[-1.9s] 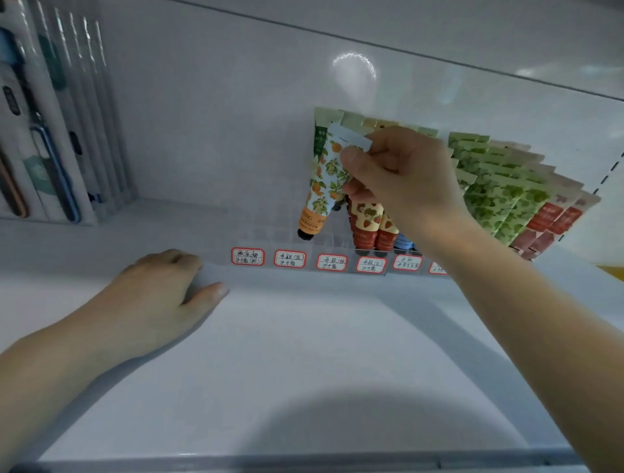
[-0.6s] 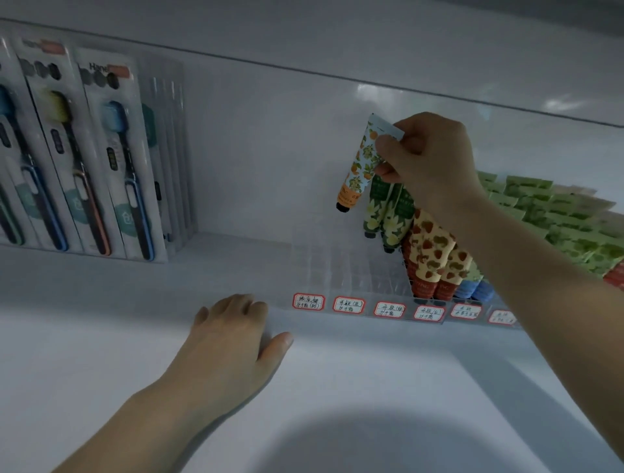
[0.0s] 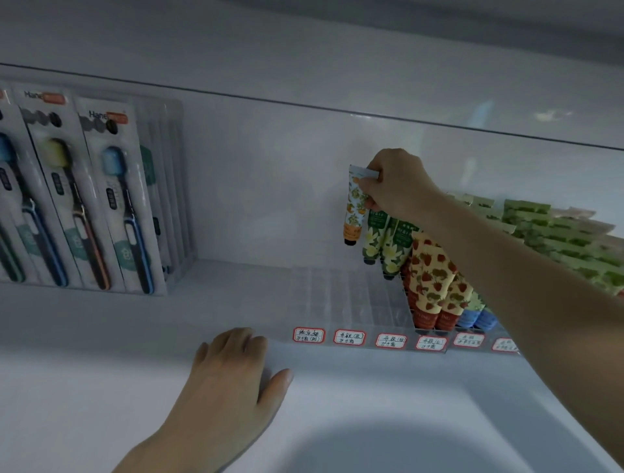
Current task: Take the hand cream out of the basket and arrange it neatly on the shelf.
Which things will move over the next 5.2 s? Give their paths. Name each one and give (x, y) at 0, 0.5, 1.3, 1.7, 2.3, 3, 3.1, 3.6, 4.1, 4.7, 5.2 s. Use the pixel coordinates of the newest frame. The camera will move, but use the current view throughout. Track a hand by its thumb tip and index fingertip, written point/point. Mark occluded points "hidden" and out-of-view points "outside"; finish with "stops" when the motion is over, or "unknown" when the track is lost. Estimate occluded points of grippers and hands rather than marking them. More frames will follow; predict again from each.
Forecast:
light blue hand cream tube with orange print: (356, 205) (358, 223) stops
left hand: (281, 373)/(253, 372) (281, 373)/(254, 371) (280, 373)/(252, 372) (280, 373)/(252, 372) (282, 370)/(254, 373) outside outside outside outside outside outside
right hand: (364, 174)/(363, 180) (370, 190)/(369, 196) (364, 191)/(370, 200) (363, 186)/(371, 195) (374, 178)/(374, 187) outside outside outside outside outside outside

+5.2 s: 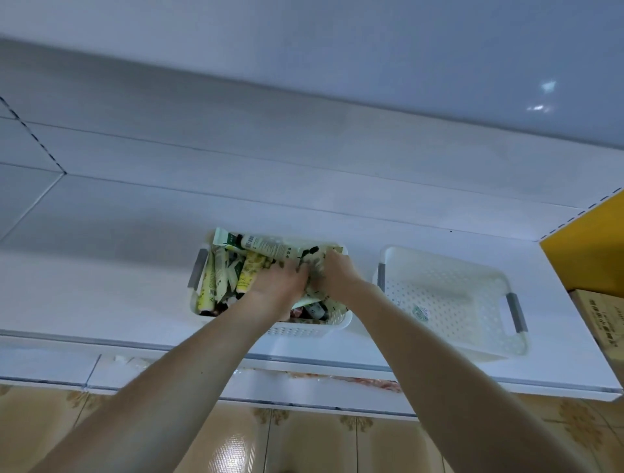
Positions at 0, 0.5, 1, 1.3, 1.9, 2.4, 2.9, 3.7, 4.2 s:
green hand cream tube with dark label: hidden (349, 273) (341, 354) outside hidden hidden hidden hidden hidden
pink hand cream tube with red label: hidden hidden (260, 345) outside hidden hidden hidden hidden hidden
green hand cream tube with dark label: hidden (336, 268) (300, 325) (170, 451) hidden hidden hidden hidden hidden
yellow hand cream tube with pineapple print: (251, 272) (247, 279) (239, 293) (132, 331) hidden hidden hidden hidden hidden
pale mint hand cream tube: hidden hidden (219, 345) (81, 457) hidden hidden hidden hidden hidden
left hand: (284, 294)/(298, 269) (281, 289)/(280, 283) (268, 318)/(272, 317) (150, 453)/(206, 368) unknown
right hand: (326, 271)/(326, 273) (342, 265)/(349, 256) (300, 325)/(310, 318) outside unknown

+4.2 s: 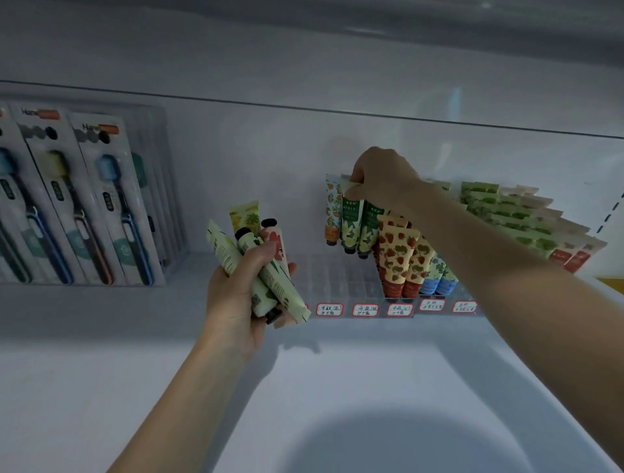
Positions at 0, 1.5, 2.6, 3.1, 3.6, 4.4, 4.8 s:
pink hand cream tube with red label: (275, 252) (278, 260) (268, 257) (272, 258) (283, 266) (328, 256) (357, 301)
green hand cream tube with dark label: (274, 276) (274, 284) (264, 282) (267, 283) (274, 289) (296, 303) (313, 318)
yellow hand cream tube with pineapple print: (247, 221) (252, 229) (239, 229) (243, 230) (252, 226) (279, 229) (305, 228)
pale mint hand cream tube: (240, 271) (242, 276) (233, 276) (236, 277) (244, 278) (266, 286) (289, 291)
left hand: (291, 251)/(277, 246) (281, 255)/(279, 252) (268, 250)/(268, 251) (283, 257)/(273, 253) (295, 270)/(282, 254) (314, 285)/(302, 269) (338, 293)/(309, 267)
right hand: (347, 191)/(352, 185) (350, 181)/(355, 177) (351, 176)/(352, 177) (349, 174)/(352, 176) (348, 160)/(344, 166) (343, 207)/(346, 221) (376, 285)/(380, 299)

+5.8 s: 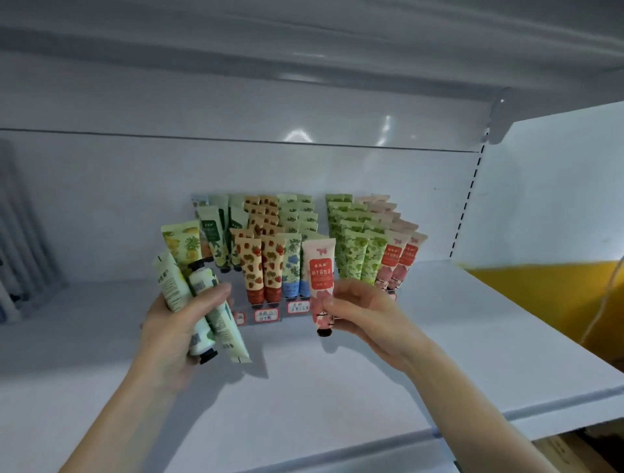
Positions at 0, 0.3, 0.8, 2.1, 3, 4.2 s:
pink hand cream tube with red label: (321, 285) (331, 282) (307, 296) (134, 250) (138, 213) (142, 229)
green hand cream tube with dark label: (220, 313) (234, 316) (211, 318) (40, 310) (57, 317) (63, 320)
yellow hand cream tube with pineapple print: (185, 248) (203, 254) (174, 260) (1, 254) (27, 263) (36, 266)
pale mint hand cream tube: (184, 305) (200, 310) (174, 314) outside (18, 310) (25, 312)
left hand: (234, 289)/(216, 279) (248, 284)/(235, 280) (218, 294)/(212, 276) (47, 281)/(54, 273) (66, 290)/(66, 284) (77, 293)/(74, 285)
right hand: (321, 304)/(315, 297) (320, 300)/(321, 292) (299, 284)/(293, 282) (164, 227)/(165, 228) (154, 192)/(156, 194) (154, 209)/(162, 210)

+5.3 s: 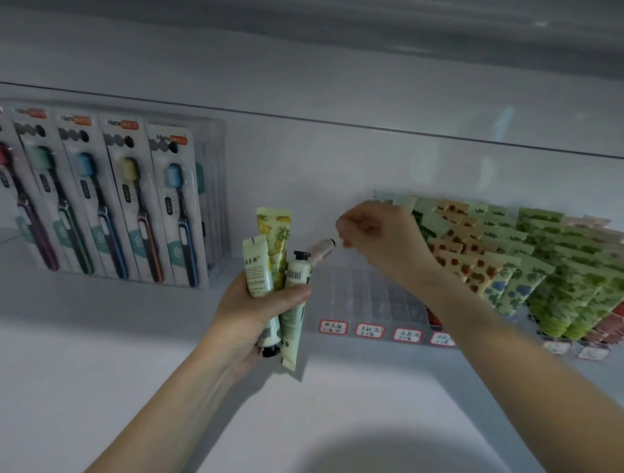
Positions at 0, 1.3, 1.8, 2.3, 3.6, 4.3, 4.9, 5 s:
pink hand cream tube with red label: (320, 252) (315, 212) (336, 212) (331, 224) stops
green hand cream tube with dark label: (294, 310) (248, 294) (264, 290) (272, 283) (288, 294) (342, 295) (400, 233) (408, 219)
yellow hand cream tube with pineapple print: (276, 244) (222, 231) (242, 234) (253, 223) (274, 230) (301, 251) (293, 234) (298, 236)
pale mint hand cream tube: (262, 295) (213, 282) (234, 278) (242, 268) (258, 276) (273, 303) (280, 277) (285, 280)
left hand: (310, 296)/(306, 270) (256, 271)/(257, 257) (272, 264)/(271, 259) (283, 258)/(282, 249) (309, 279)/(297, 260) (330, 318)/(314, 282) (317, 258)/(313, 256) (323, 261)/(317, 259)
right hand: (342, 218)/(337, 225) (295, 230)/(306, 212) (323, 216)/(334, 219) (321, 227)/(330, 233) (328, 217)/(337, 230) (365, 265)/(359, 267) (389, 234)/(401, 206) (404, 207)/(413, 190)

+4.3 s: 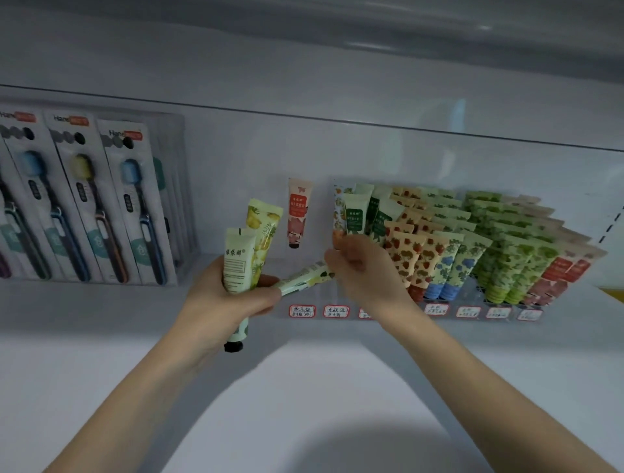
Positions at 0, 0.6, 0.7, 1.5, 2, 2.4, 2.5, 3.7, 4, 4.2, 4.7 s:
green hand cream tube with dark label: (307, 279) (356, 217) (363, 204) (375, 235) (376, 240) stops
yellow hand cream tube with pineapple print: (261, 237) (254, 223) (260, 225) (251, 232) (255, 232) (257, 233) (258, 233) (332, 239) (353, 242) (364, 241) (398, 274)
pale mint hand cream tube: (237, 288) (243, 265) (249, 267) (240, 275) (242, 275) (244, 277) (246, 276) (258, 282) (279, 282) (291, 284) (318, 303)
left hand: (290, 296)/(277, 267) (279, 244)/(275, 242) (285, 247)/(279, 245) (277, 256)/(272, 254) (279, 259)/(276, 254) (280, 259)/(276, 255) (281, 259)/(277, 256) (301, 272)/(299, 260) (323, 275)/(318, 267) (333, 276)/(325, 269) (368, 310)/(352, 287)
right hand: (326, 249)/(322, 251) (346, 218)/(355, 191) (358, 193)/(365, 177) (372, 198)/(368, 189) (385, 203)/(381, 203) (395, 203)/(390, 199) (393, 204)/(388, 198) (345, 201)/(345, 202) (368, 201)/(368, 205) (384, 202)/(377, 208) (425, 235)/(422, 233)

